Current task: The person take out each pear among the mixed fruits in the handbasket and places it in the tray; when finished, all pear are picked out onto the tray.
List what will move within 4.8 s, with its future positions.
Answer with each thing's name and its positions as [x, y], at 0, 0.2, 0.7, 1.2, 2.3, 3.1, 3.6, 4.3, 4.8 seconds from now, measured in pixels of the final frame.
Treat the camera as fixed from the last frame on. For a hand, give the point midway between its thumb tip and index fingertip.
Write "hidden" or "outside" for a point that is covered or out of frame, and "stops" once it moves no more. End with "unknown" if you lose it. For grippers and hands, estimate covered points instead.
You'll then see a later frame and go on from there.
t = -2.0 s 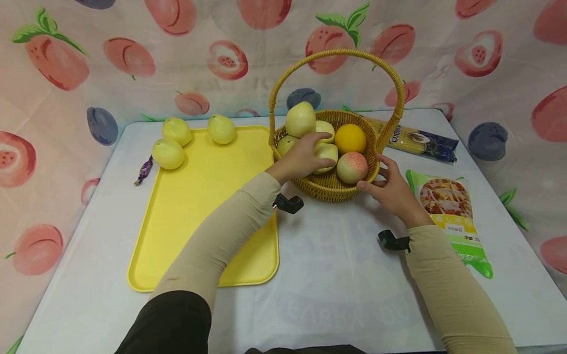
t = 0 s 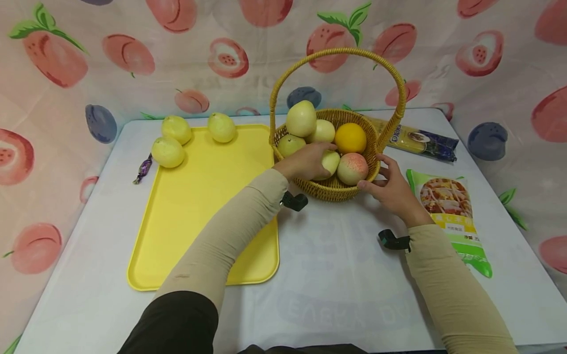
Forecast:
pale yellow pear: [325, 163] [326, 163] [327, 159] [328, 156] [274, 156] [230, 154] [221, 154] [220, 150] [220, 149]
left hand: [335, 160] [335, 161] [336, 158] [336, 151] [282, 148] [237, 146] [226, 144] [224, 140] [223, 139]

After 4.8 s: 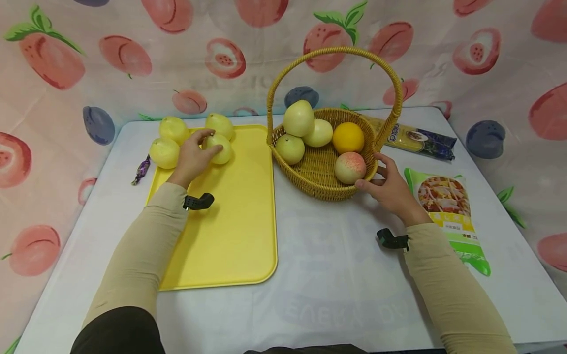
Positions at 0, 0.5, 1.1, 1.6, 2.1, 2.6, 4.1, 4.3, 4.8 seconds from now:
left hand: [220, 139] [222, 139] [222, 139] [220, 134] [242, 131] [290, 144] [312, 111] stops

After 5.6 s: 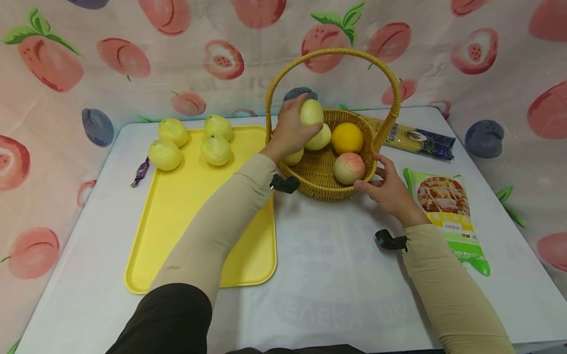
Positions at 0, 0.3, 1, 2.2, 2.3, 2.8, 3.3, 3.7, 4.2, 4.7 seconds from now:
pale yellow pear: [309, 115] [312, 120] [300, 146] [211, 169] [205, 171] [178, 179] [159, 181] stops
left hand: [316, 109] [322, 117] [310, 144] [216, 166] [209, 168] [182, 173] [162, 172] [157, 172] stops

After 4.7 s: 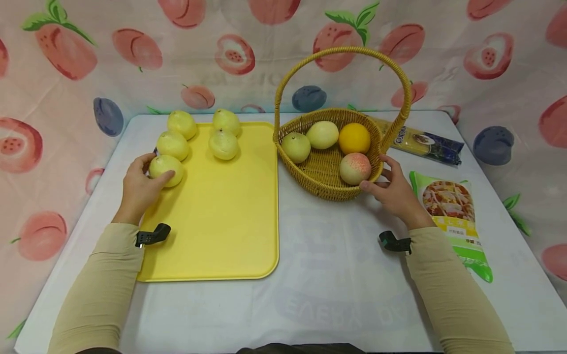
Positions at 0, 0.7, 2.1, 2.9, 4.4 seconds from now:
yellow-green pear: [297, 148] [297, 148] [297, 148] [298, 148] [311, 153]
left hand: [164, 162] [193, 153] [294, 146] [312, 139] [319, 146]

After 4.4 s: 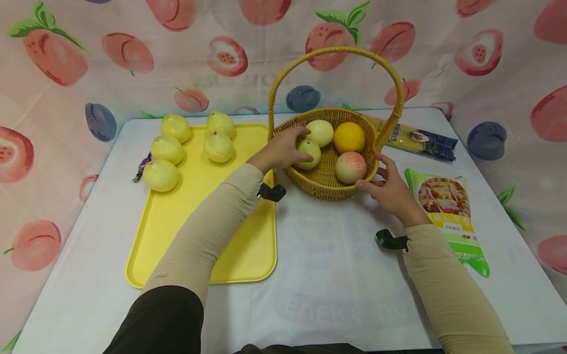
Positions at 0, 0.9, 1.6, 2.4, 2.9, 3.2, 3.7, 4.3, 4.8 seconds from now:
yellow-green pear: [306, 153] [311, 158] [315, 160] [318, 153] [296, 158] [276, 157] [237, 161] [217, 167] [215, 170]
left hand: [314, 146] [321, 153] [325, 157] [325, 151] [304, 156] [284, 157] [244, 158] [224, 162] [221, 164]

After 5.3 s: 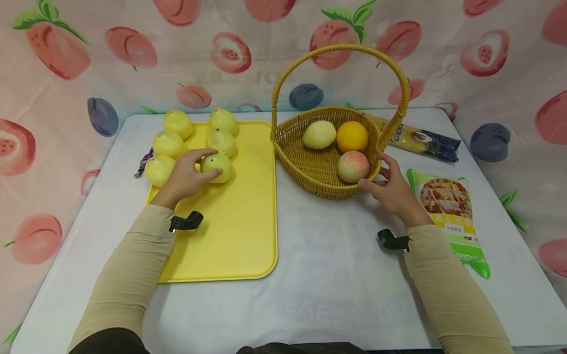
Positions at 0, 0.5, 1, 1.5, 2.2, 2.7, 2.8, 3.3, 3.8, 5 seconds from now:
pale cream pear: [320, 135] [320, 135] [320, 135] [320, 135] [320, 135] [320, 135] [320, 135] [321, 134] [322, 134] [324, 146]
left hand: [221, 161] [220, 160] [219, 154] [233, 151] [293, 150] [319, 144] [321, 142] [327, 135] [327, 134] [329, 144]

